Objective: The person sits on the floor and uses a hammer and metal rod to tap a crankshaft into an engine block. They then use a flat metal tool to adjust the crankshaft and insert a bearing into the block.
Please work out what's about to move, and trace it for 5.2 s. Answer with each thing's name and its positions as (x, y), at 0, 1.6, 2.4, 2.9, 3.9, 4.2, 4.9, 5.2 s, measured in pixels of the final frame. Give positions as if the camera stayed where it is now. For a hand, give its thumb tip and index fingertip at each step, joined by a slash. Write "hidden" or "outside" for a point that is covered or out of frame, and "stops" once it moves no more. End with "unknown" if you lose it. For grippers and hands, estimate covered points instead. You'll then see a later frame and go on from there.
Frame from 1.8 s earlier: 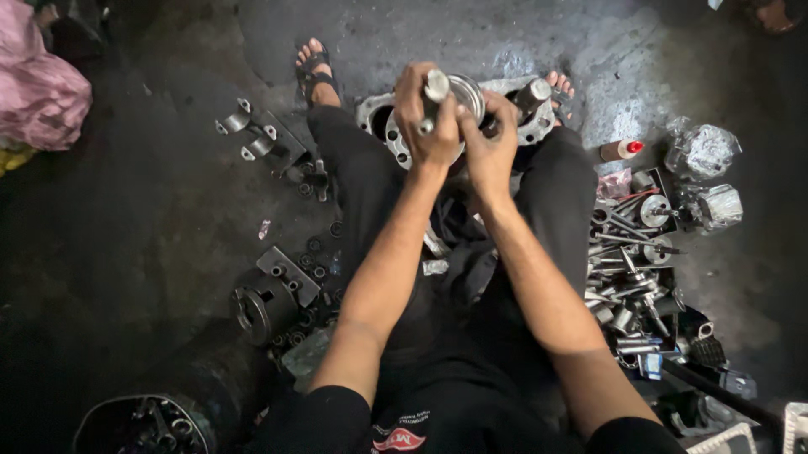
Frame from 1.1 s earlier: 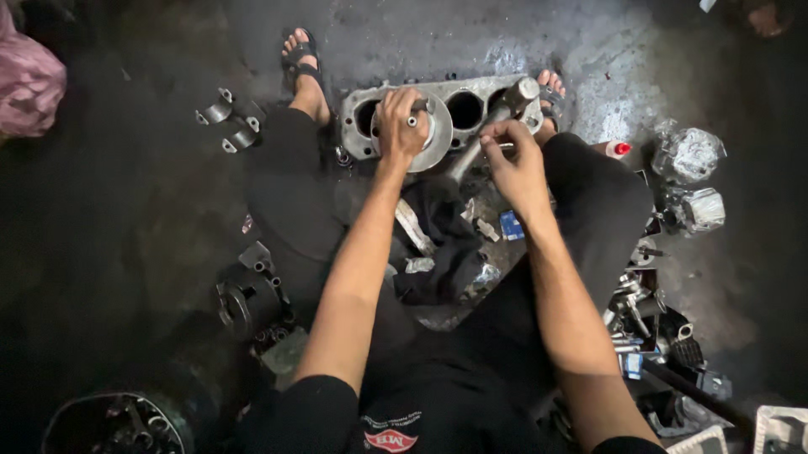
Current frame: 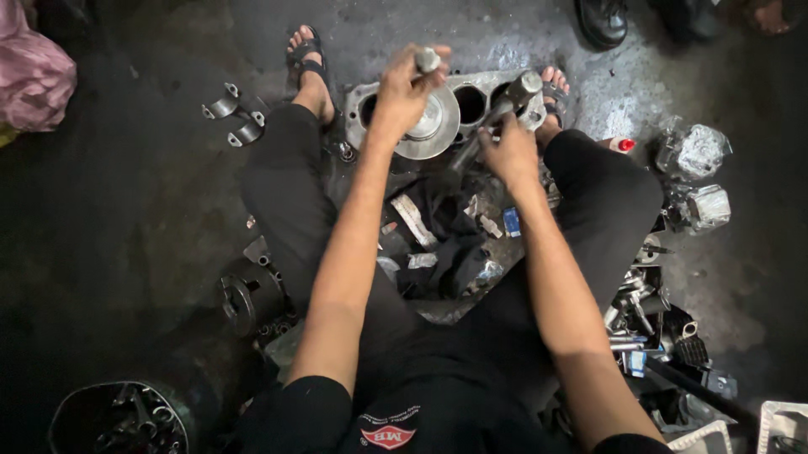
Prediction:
steel crankshaft with round webs: (423, 120) (423, 120) (423, 120) (425, 113) (433, 99) (425, 103) (439, 103) (418, 102)
heavy metal-handled hammer: (513, 100) hidden (533, 93) (525, 90) stops
steel chisel rod: (424, 64) (440, 96) (405, 68) (427, 84) (380, 90) (383, 91) (374, 103) (372, 90)
left hand: (446, 72)/(445, 51) (459, 97)/(446, 72) (410, 91)/(412, 55) (438, 103)/(434, 66) (384, 95)/(391, 90) (385, 92)/(398, 88) (388, 104)/(390, 93) (369, 91)/(380, 87)

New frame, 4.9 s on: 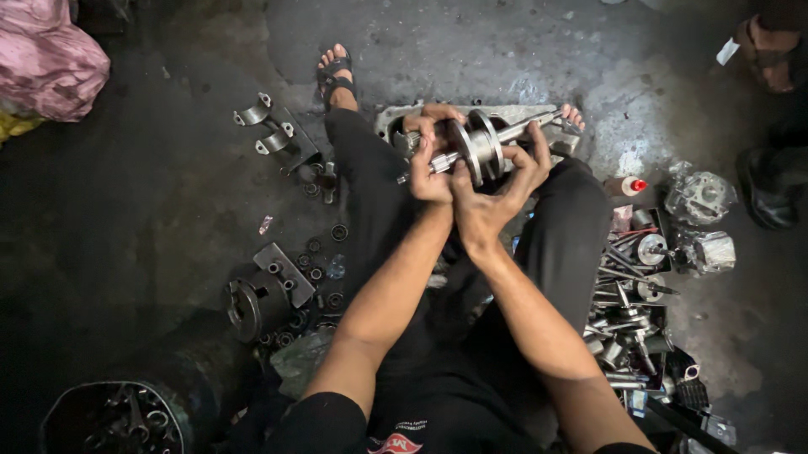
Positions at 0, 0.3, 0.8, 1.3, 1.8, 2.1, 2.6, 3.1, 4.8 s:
steel crankshaft with round webs: (477, 148) (455, 144) (433, 140) (431, 145) (442, 146) (449, 136) stops
steel chisel rod: (414, 141) (410, 128) (395, 126) (414, 123) (447, 121) (456, 109) (458, 118) (468, 112) (470, 121)
left hand: (428, 144)/(430, 134) (407, 129)/(417, 126) (397, 125)/(418, 109) (424, 120)/(422, 115) (456, 123)/(446, 111) (462, 112)/(454, 98) (464, 123)/(453, 103) (484, 121)/(481, 99) (485, 123)/(479, 103)
right hand: (462, 162)/(497, 153) (444, 165)/(483, 151) (495, 153)/(515, 125) (540, 136)/(524, 131) (518, 161)/(519, 150) (522, 169)/(522, 159) (511, 165)/(517, 162) (513, 160)/(525, 155) unknown

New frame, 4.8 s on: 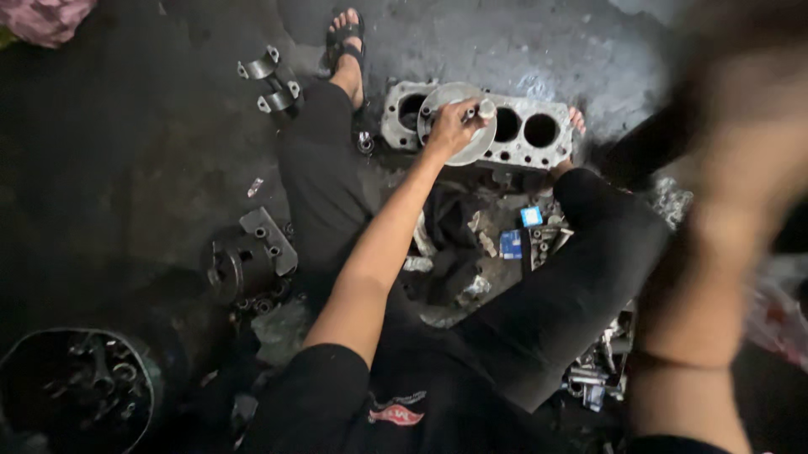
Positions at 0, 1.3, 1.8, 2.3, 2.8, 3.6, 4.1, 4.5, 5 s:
steel crankshaft with round webs: (458, 122) (461, 127) (472, 132) (490, 122) (475, 124) (477, 119) (461, 120) stops
steel chisel rod: (482, 111) (470, 107) (487, 109) (499, 111) (439, 108) (382, 62) (419, 56) (456, 112) (489, 97)
left hand: (497, 115)/(494, 93) (483, 118)/(472, 91) (493, 123)/(484, 105) (503, 121)/(495, 99) (442, 97)/(454, 99) (396, 52)/(400, 58) (440, 73)/(440, 50) (474, 140)/(457, 93) (502, 107)/(502, 90)

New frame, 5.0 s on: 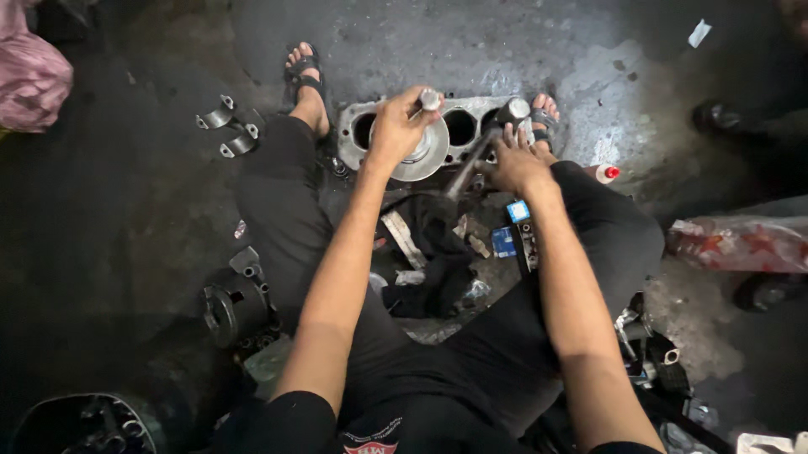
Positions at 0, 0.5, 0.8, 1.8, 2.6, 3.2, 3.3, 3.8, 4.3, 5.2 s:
heavy metal-handled hammer: (504, 121) (501, 125) (500, 121) (465, 109) (498, 123) (484, 129) (497, 119) stops
steel chisel rod: (427, 102) (428, 119) (428, 120) (425, 107) (365, 57) (377, 43) (382, 43) (374, 51) (464, 123) (434, 102)
left hand: (441, 109)/(438, 93) (447, 123)/(447, 107) (445, 123)/(446, 107) (442, 111)/(441, 93) (383, 50)/(382, 57) (388, 45)/(384, 41) (393, 47)/(388, 40) (387, 54)/(382, 55) (433, 114)/(437, 84) (449, 112)/(443, 87)
right hand: (469, 160)/(497, 128) (465, 129)/(507, 141) (466, 149)/(500, 137) (459, 162)/(471, 154) (478, 153)/(500, 135) (437, 119)/(441, 103) (440, 125)/(447, 105) (420, 280)/(418, 271) (443, 126)/(440, 116) (476, 140)/(521, 129)

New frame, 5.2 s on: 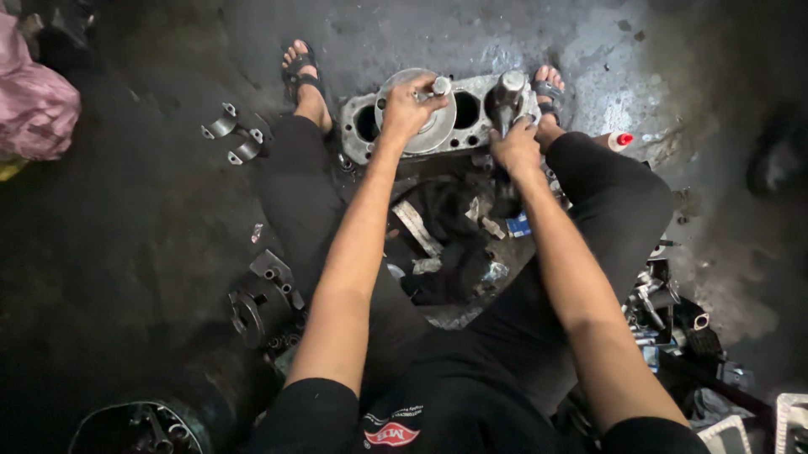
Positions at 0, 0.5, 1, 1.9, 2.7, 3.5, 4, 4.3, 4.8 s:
heavy metal-handled hammer: (506, 101) (515, 70) (516, 80) (516, 94) (508, 102) stops
steel chisel rod: (438, 88) (439, 91) (446, 90) (356, 20) (366, 33) (495, 164) (612, 268) (562, 284) (571, 251)
left hand: (454, 97)/(446, 71) (454, 94)/(449, 78) (457, 97)/(454, 75) (377, 33)/(373, 9) (369, 53)/(355, 25) (474, 129)/(488, 100) (418, 51)/(414, 36) (394, 49)/(390, 39) (369, 44)/(368, 34)
right hand: (484, 123)/(530, 106) (499, 108)/(538, 73) unknown

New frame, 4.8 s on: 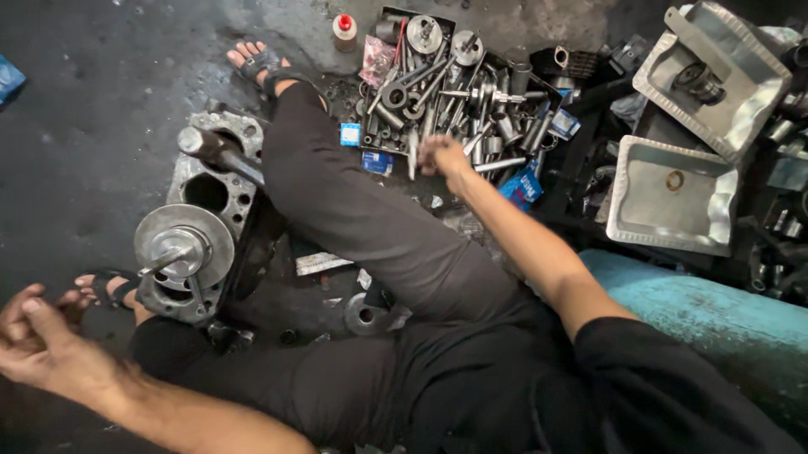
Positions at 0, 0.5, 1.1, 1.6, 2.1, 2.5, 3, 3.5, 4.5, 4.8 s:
left hand: (34, 304)/(21, 300) (46, 295)/(57, 284) (56, 397)/(35, 394) unknown
right hand: (426, 141)/(421, 135) (506, 106)/(505, 104) (389, 207)/(390, 208) (379, 198)/(374, 194) (382, 195)/(368, 195) (431, 129)/(437, 113) (448, 115)/(456, 117) (443, 114)/(448, 121) (455, 121)/(453, 133) (496, 101)/(498, 101)

